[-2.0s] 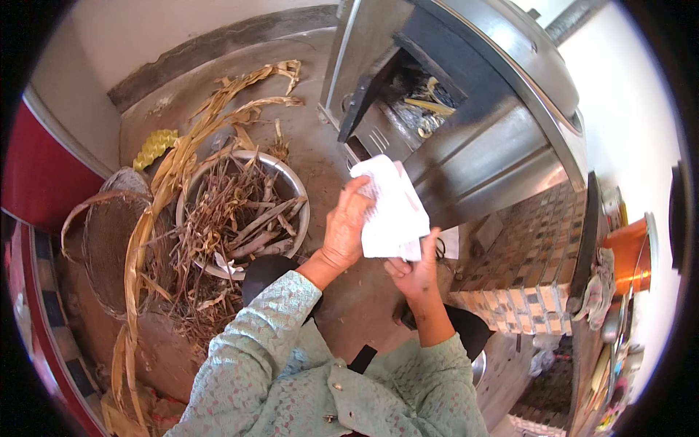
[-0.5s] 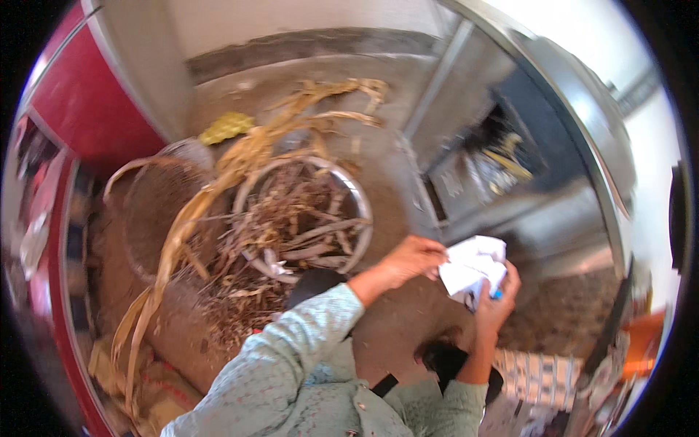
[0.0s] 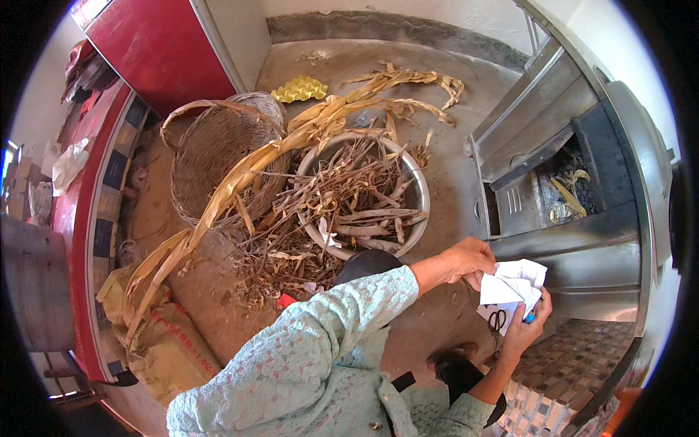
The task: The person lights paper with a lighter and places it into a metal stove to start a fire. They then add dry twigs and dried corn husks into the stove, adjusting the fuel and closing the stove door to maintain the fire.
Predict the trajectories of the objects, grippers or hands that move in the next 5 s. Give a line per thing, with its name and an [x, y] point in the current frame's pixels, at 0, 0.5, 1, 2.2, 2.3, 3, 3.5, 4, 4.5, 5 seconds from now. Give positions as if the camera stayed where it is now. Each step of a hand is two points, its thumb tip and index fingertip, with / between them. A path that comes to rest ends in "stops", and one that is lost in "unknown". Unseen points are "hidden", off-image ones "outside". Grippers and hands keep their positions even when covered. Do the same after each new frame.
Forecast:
white paper: [512, 284] [508, 282] [501, 282] [499, 242] [499, 238] [502, 238] [501, 236] [501, 238] [498, 241] [498, 244]
blue lighter: [530, 317] [528, 316] [522, 313] [523, 307] [520, 308] [510, 307] [503, 302] [502, 303] [497, 301] [497, 300]
left hand: [498, 267]/[492, 266] [495, 267]/[489, 266] [480, 272]/[480, 267] [493, 241]/[491, 228] [493, 238]/[490, 226] [494, 243]/[491, 226] [490, 240]/[491, 226] [492, 243]/[492, 225] [492, 247]/[492, 228] [492, 251]/[492, 230]
right hand: [526, 305]/[543, 290] [524, 304]/[540, 289] [517, 302]/[532, 286] [541, 297]/[527, 288] [539, 294]/[524, 287] [528, 292]/[504, 301] [520, 289]/[493, 301] [515, 291]/[497, 299] [507, 291]/[493, 296] [507, 292]/[494, 296]

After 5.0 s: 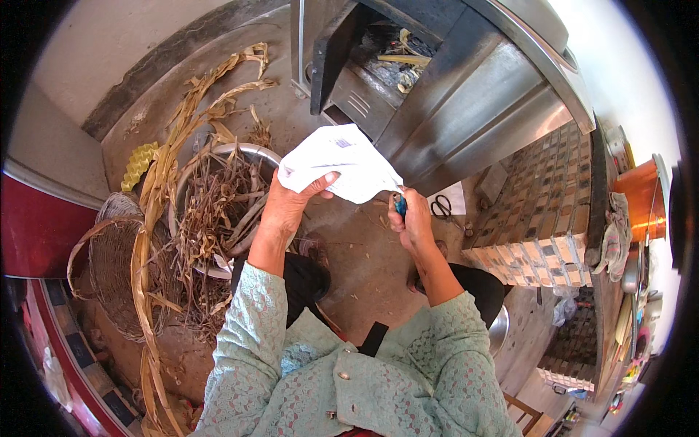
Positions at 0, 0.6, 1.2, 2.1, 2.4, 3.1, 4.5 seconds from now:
white paper: [341, 163] [341, 162] [342, 165] [344, 168] [345, 170] [348, 176] [375, 167]
blue lighter: [400, 204] [400, 203] [400, 204] [400, 207] [400, 207] [400, 208] [340, 56]
left hand: [336, 175]/[328, 155] [335, 175]/[329, 154] [340, 177]/[331, 155] [339, 177]/[335, 160] [338, 177]/[336, 164] [337, 185]/[334, 171] [359, 163]/[361, 149]
right hand: [404, 190]/[394, 204] [403, 185]/[395, 204] [404, 188]/[394, 202] [404, 189]/[394, 206] [404, 190]/[394, 206] [404, 190]/[394, 205] [336, 61]/[336, 64]

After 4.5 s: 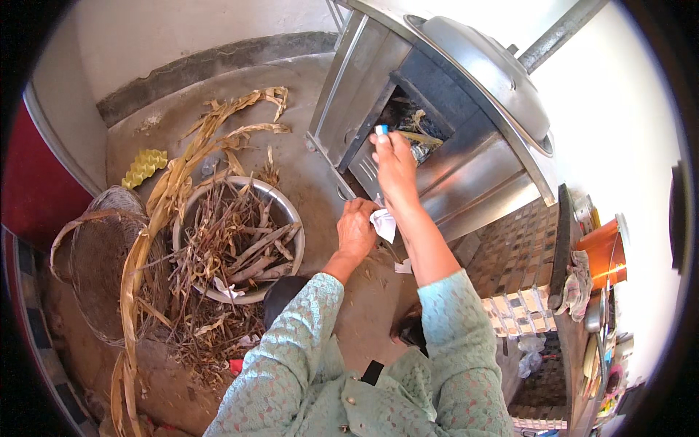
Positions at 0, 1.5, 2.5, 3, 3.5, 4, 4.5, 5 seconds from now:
white paper: [383, 224] [408, 126] [415, 131] [421, 135] [423, 129] stops
blue lighter: [382, 132] [471, 338] hidden hidden hidden hidden hidden hidden
dark metal stove door: [365, 131] [376, 119] stops
dried corn husk piece: [422, 138] hidden hidden hidden [422, 125] [421, 122] [417, 116] [420, 116]
left hand: [370, 218]/[374, 208] [388, 139]/[386, 131] [405, 144]/[401, 137] [408, 146]/[407, 139] [409, 136]/[413, 130] [410, 130]/[413, 127] [416, 123]/[417, 120] [412, 117]/[414, 114]
right hand: [381, 136]/[376, 137] [471, 340]/[475, 329] [472, 344]/[475, 337] [471, 347]/[473, 343] [471, 349]/[472, 344] [473, 349]/[474, 345] stops

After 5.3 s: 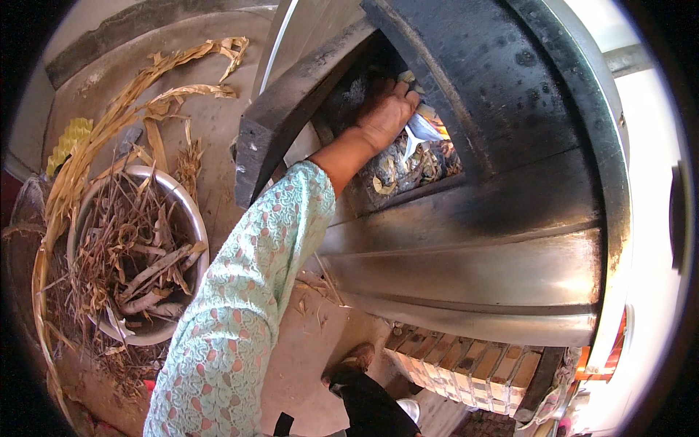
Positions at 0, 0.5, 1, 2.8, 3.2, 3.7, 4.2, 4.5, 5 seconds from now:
white paper: [424, 131] [424, 131] [424, 131] [404, 121] [405, 120] [405, 119] [406, 115] [401, 114] [397, 113]
dried corn husk piece: [426, 111] [427, 117] [419, 116] [402, 93] stops
left hand: [408, 105]/[408, 102] [409, 108]/[409, 103] [397, 127]/[407, 96] [395, 146]/[397, 121] [390, 144]/[395, 116] [386, 142]/[396, 115] [388, 138]/[397, 116] [393, 138]/[393, 108] [388, 138]/[381, 109]

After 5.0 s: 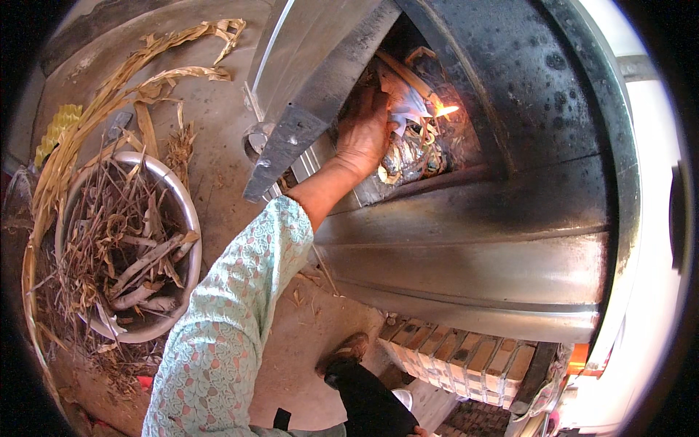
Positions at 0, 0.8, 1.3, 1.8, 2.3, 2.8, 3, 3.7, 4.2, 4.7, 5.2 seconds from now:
dark metal stove door: [318, 105] [318, 105] [318, 105] [318, 105] [318, 105] [318, 105] [318, 105] [318, 105] [318, 105] [342, 87] [342, 92]
left hand: [393, 126]/[387, 96] [386, 123]/[390, 111] [388, 125]/[395, 113] [385, 131]/[395, 116] [385, 128]/[396, 120] [387, 128]/[390, 114] [386, 134]/[389, 114] [349, 349]/[370, 337] [272, 210]/[235, 148] [284, 138]/[272, 111] [294, 139]/[278, 114]

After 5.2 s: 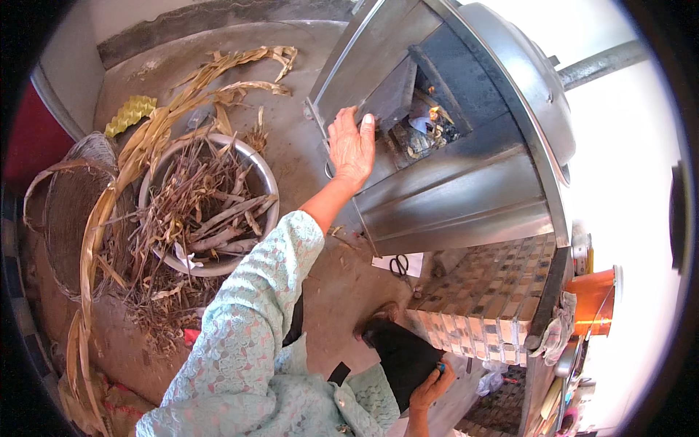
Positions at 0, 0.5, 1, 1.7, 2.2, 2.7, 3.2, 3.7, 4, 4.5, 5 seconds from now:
dark metal stove door: [390, 101] [397, 106] [409, 104] [405, 107] [401, 104] [402, 104] [404, 103] [410, 108] stops
left hand: [372, 118]/[358, 110] [389, 134]/[371, 118] [410, 153]/[395, 135] [405, 143]/[398, 138] [392, 131]/[388, 136] [394, 134]/[389, 133] [399, 137]/[394, 135] [424, 154]/[415, 147] [428, 160]/[417, 150] [417, 193]/[409, 181] [399, 207]/[399, 194]

